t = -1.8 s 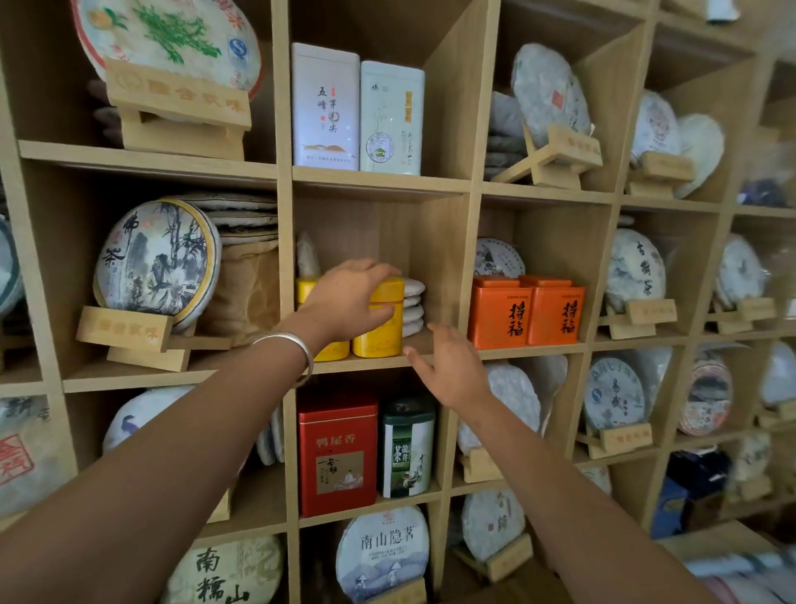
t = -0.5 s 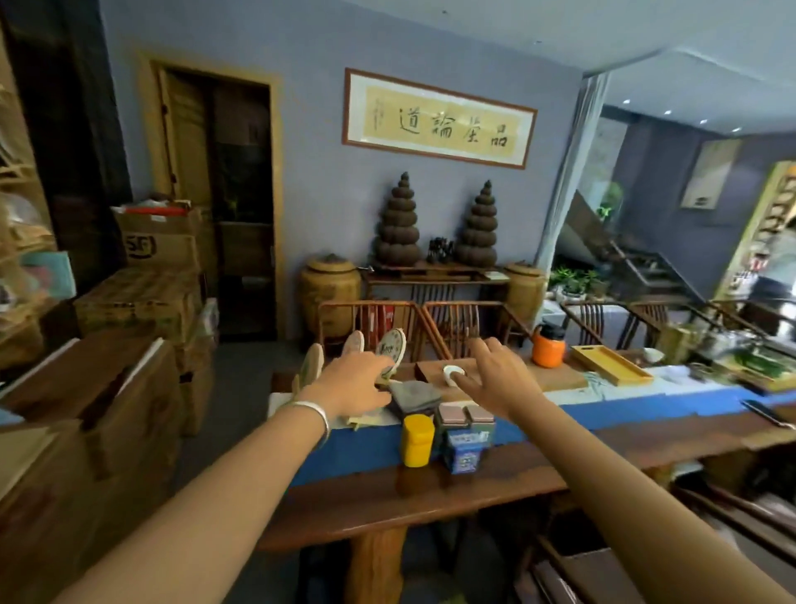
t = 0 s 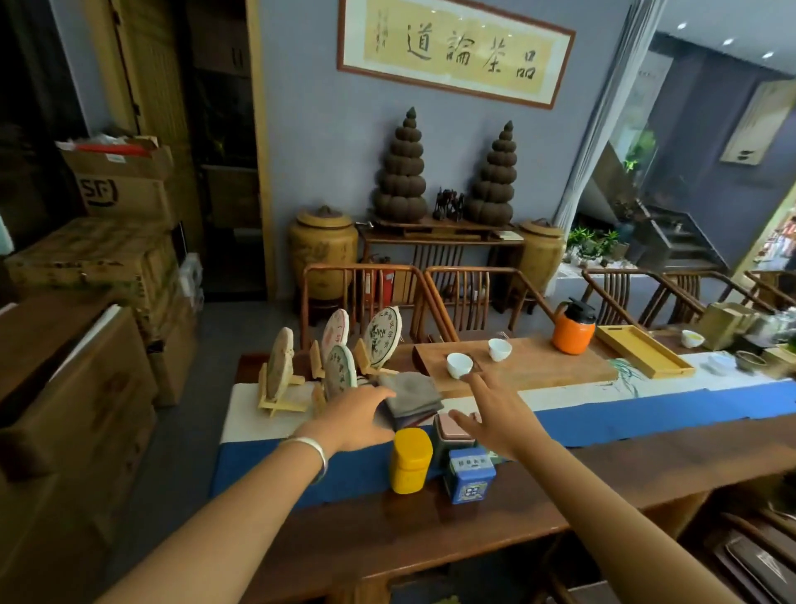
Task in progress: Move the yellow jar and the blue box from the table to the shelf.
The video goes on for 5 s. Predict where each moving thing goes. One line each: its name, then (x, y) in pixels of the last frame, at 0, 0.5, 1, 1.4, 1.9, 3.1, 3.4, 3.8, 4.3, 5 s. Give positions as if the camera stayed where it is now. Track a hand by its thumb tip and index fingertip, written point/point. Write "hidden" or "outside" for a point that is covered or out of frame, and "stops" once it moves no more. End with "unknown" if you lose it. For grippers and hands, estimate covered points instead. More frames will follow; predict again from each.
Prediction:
yellow tea jar: (410, 461) (410, 461) (410, 457) (405, 451) (214, 437) hidden hidden hidden hidden hidden
blue tea tin: (469, 476) (469, 476) (465, 471) (461, 461) (293, 390) hidden hidden hidden hidden hidden
left hand: (397, 431)/(394, 388) (418, 455)/(405, 407) (422, 471)/(409, 423) (419, 460)/(405, 416) (233, 444)/(197, 388) unknown
right hand: (449, 407)/(460, 370) (453, 454)/(454, 417) (469, 485)/(463, 442) (464, 474)/(456, 435) (293, 403)/(276, 353) unknown

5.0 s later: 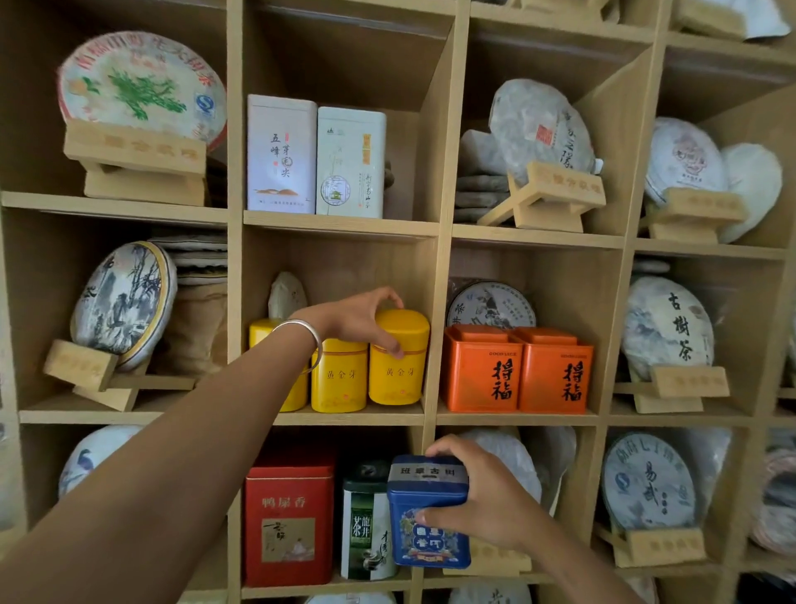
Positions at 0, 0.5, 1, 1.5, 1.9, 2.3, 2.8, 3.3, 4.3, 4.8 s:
blue tea tin: (429, 512) (418, 500) (418, 480) (419, 484) (422, 495) (423, 471) (371, 299) (339, 287) (342, 296) (341, 296)
left hand: (402, 351)/(405, 305) (400, 356)/(401, 317) (376, 359)/(382, 313) (383, 370)/(393, 305) (395, 376)/(406, 320) (400, 365)/(406, 312) (343, 274)/(350, 262) (317, 296)/(315, 268) (326, 306)/(315, 281) (327, 307)/(309, 276)
right hand: (417, 519)/(423, 458) (404, 506)/(412, 447) (406, 485)/(414, 429) (406, 488)/(415, 432) (409, 500)/(418, 442) (413, 475)/(421, 422) (366, 288)/(382, 253) (331, 267)/(364, 241) (345, 291)/(357, 277) (346, 291)/(362, 278)

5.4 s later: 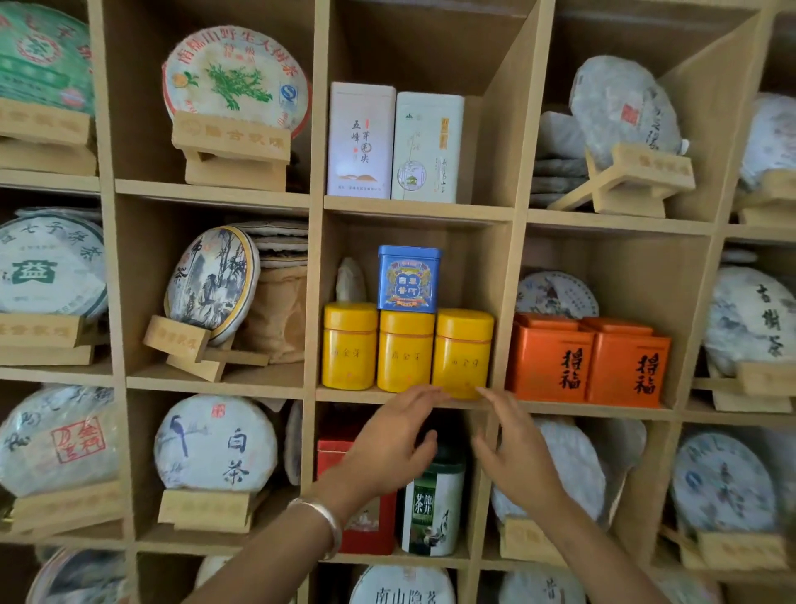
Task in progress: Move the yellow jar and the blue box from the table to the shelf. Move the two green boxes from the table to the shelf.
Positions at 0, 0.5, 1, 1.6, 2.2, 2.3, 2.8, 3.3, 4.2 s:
left hand: (437, 428)/(451, 386) (441, 425)/(449, 384) (436, 426)/(446, 384) (445, 430)/(445, 384) (593, 510)/(600, 461) (711, 589)/(716, 528) unknown
right hand: (474, 430)/(473, 386) (467, 430)/(464, 387) (481, 437)/(478, 396) (480, 438)/(482, 394) (688, 545)/(701, 493) outside unknown

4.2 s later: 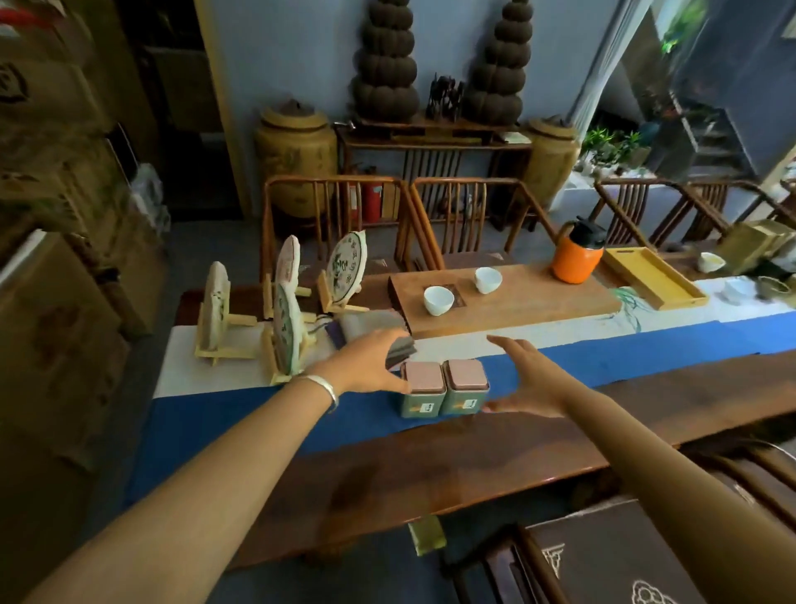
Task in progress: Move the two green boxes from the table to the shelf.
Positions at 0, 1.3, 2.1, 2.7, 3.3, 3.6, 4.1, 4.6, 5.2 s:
green tin with pink lid: (422, 389) (313, 324) hidden hidden hidden hidden hidden hidden hidden
green tin with pink lid: (465, 386) (369, 305) hidden hidden hidden hidden hidden hidden hidden
left hand: (412, 386)/(405, 329) (306, 340)/(280, 294) unknown
right hand: (480, 409)/(488, 333) (383, 323)/(366, 280) unknown

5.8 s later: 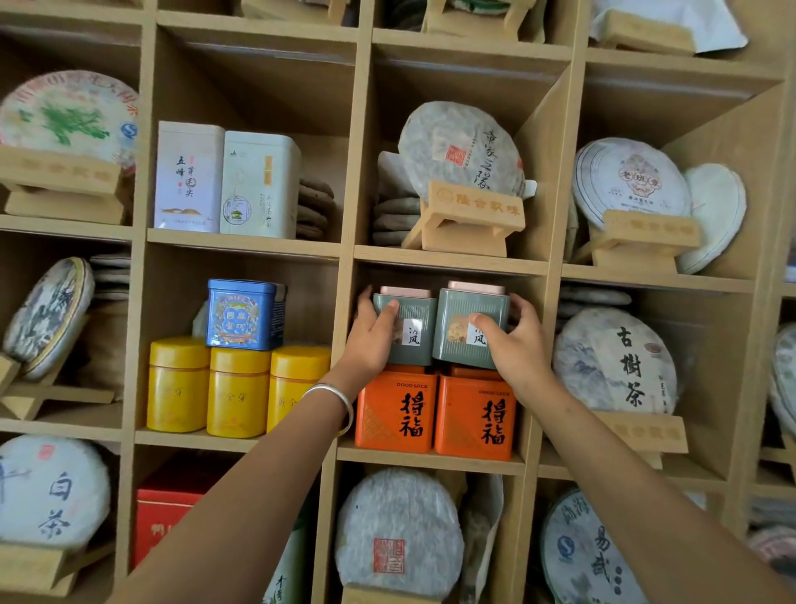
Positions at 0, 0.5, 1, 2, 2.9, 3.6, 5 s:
left hand: (392, 298)/(370, 283) (388, 300)/(378, 289) (390, 296)/(378, 286) (395, 291)/(381, 283) (457, 333)/(456, 284) (451, 328)/(464, 285) (415, 320)/(429, 279)
right hand: (474, 313)/(510, 291) (473, 323)/(496, 304) (482, 318)/(495, 306) (480, 315)/(499, 300) (478, 353)/(510, 295) (498, 353)/(503, 296) (486, 350)/(508, 295)

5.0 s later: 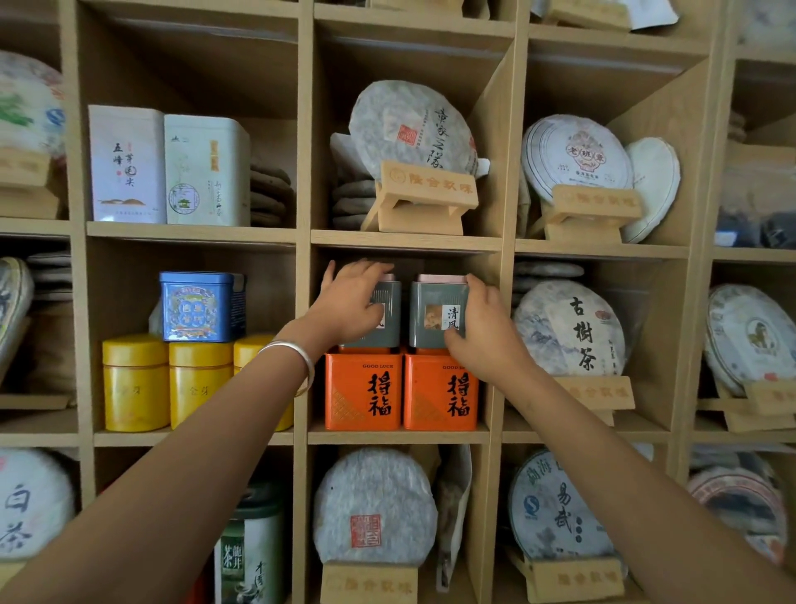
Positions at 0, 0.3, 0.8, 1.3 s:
right hand: (447, 327)/(466, 272) (406, 321)/(400, 281) (395, 323)/(384, 281) (394, 324)/(388, 280)

